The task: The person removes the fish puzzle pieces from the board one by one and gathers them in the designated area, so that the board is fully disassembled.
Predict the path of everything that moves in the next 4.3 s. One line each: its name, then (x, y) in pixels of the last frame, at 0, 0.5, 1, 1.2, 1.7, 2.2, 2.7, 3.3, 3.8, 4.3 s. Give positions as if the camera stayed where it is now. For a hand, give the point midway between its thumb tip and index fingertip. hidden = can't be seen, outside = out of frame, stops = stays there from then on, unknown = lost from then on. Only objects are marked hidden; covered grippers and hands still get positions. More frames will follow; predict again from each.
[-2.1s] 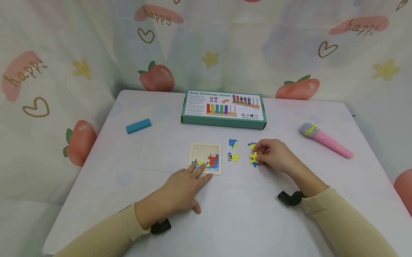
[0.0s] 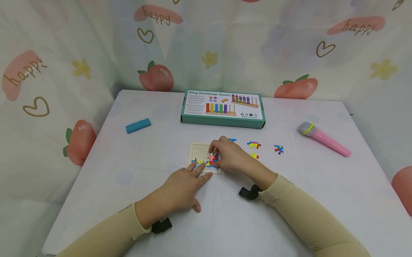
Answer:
red fish-tail puzzle piece: (213, 157) (212, 157) (213, 154) (219, 153) (249, 155) (270, 159) (279, 163) stops
right hand: (219, 160) (219, 158) (220, 153) (225, 151) (255, 153) (276, 157) (284, 161) (285, 160) (282, 153) (253, 150)

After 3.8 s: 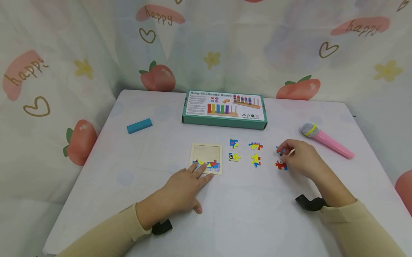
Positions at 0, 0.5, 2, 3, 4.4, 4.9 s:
light blue fish-mouth corner puzzle piece: (197, 163) (197, 163) (197, 163) (197, 164) (200, 160) (222, 164)
right hand: (284, 155) (255, 152) (208, 159) (204, 165) (207, 158) (229, 161)

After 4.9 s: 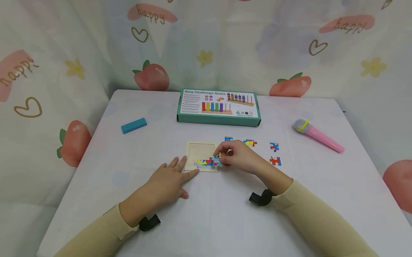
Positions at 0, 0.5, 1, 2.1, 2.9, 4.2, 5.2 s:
light blue fish-mouth corner puzzle piece: (218, 161) (230, 169) (229, 171) hidden hidden (229, 172) (229, 172)
yellow and pale blue fish-belly puzzle piece: (201, 164) (201, 164) (201, 164) (201, 164) (201, 163) (224, 163) (251, 172)
right hand: (224, 158) (237, 166) (235, 167) (209, 161) (208, 163) (231, 162) (259, 171)

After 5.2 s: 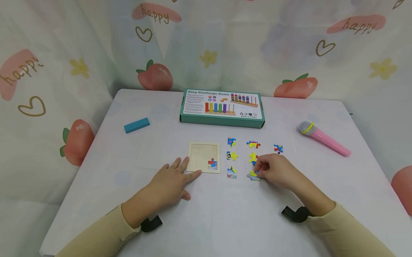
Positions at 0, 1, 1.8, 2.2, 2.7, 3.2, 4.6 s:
blue and red corner puzzle piece: (212, 164) (212, 164) (213, 164) (213, 164) (213, 164) (223, 164) hidden
right hand: (263, 174) (243, 162) (219, 165) (219, 166) (219, 164) (227, 163) unknown

